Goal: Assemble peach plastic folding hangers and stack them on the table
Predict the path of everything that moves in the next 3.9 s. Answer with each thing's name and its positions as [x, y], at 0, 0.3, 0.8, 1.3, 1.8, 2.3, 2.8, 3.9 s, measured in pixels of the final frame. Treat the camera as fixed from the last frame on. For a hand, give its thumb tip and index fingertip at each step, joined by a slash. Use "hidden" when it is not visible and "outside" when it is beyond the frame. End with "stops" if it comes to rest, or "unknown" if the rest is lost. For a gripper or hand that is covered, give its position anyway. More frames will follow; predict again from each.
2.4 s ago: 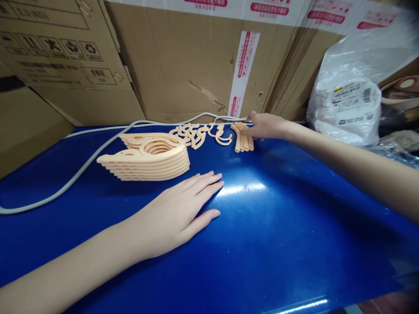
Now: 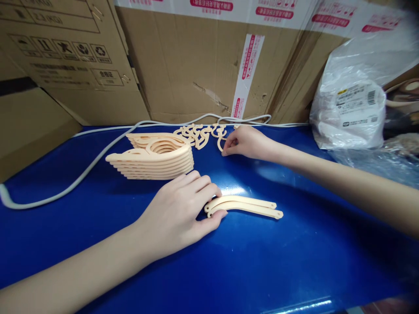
peach plastic hanger hook: [220, 145] [232, 168] [254, 179] stops
wavy peach plastic hanger connector: [204, 138] [204, 138] [204, 138] [204, 138] [204, 138] [205, 138] [208, 134] [219, 167]
right hand: [222, 153]/[225, 153] [237, 181]/[244, 182] [260, 189]/[270, 195] [236, 143]/[236, 142] [208, 130]/[201, 128] [206, 131]/[206, 124] [214, 128]/[211, 123] [220, 155]/[225, 156]

